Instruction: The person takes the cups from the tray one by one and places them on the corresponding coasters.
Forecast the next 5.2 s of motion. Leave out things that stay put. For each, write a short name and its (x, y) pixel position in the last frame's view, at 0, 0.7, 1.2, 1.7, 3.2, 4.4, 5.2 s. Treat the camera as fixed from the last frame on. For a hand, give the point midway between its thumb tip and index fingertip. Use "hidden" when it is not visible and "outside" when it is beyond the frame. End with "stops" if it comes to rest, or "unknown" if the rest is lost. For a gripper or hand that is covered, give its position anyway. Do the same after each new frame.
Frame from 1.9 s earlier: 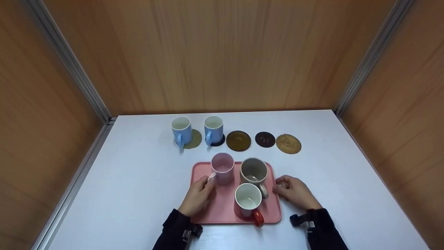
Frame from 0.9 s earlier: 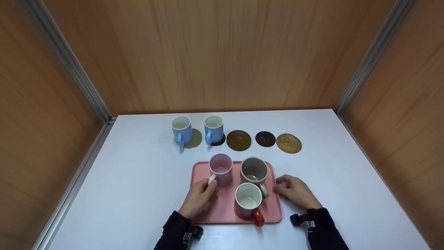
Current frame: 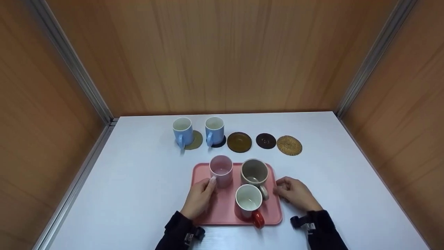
pink mug: (221, 171) (221, 173) (218, 175) (221, 171) (224, 166) (229, 166) (234, 161)
left hand: (212, 185) (208, 182) (206, 186) (206, 179) (207, 170) (214, 170) (219, 161)

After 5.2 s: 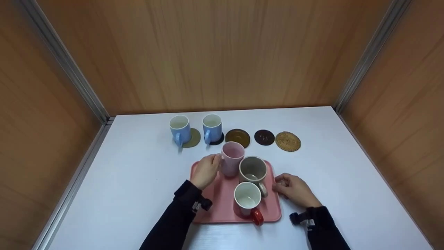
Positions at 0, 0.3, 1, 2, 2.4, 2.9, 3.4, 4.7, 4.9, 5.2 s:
pink mug: (232, 159) (233, 150) (234, 139) (240, 126) (240, 127) stops
left hand: (217, 159) (218, 152) (221, 141) (231, 133) (236, 137) (235, 139) (216, 146) (189, 186) stops

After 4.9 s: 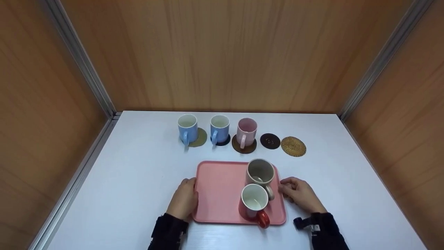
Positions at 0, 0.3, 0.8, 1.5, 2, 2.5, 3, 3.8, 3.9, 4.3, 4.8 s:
right hand: (276, 186) (277, 183) (274, 179) (267, 186) (264, 192) (264, 195) (270, 190) stops

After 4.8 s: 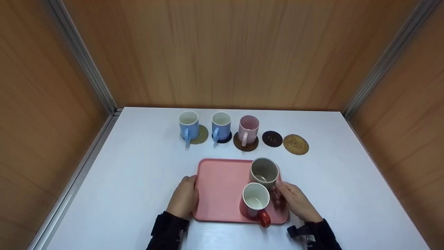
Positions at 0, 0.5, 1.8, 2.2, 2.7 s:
large beige mug: (264, 173) (264, 173) (263, 173) (266, 172) (272, 167)
right hand: (274, 189) (274, 189) (274, 188) (278, 188) (286, 181)

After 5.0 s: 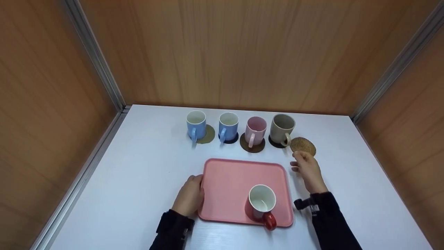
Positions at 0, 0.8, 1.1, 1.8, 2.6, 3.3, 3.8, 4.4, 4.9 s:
red mug with white inside: (262, 202) (262, 202) (262, 202) (262, 202) (262, 202) (261, 201) (261, 198) (263, 197) (262, 193)
right hand: (290, 153) (274, 183) (271, 187) (268, 195) (260, 200) (257, 199) (259, 196) (263, 195) (265, 192)

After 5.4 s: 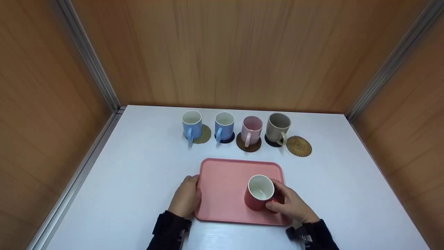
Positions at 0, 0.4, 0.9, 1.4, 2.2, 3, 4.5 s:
red mug with white inside: (259, 192) (260, 192) (260, 192) (262, 192) (261, 192) (277, 178) (304, 137)
right hand: (262, 192) (262, 192) (264, 192) (272, 194) (273, 200) (293, 191) (307, 145)

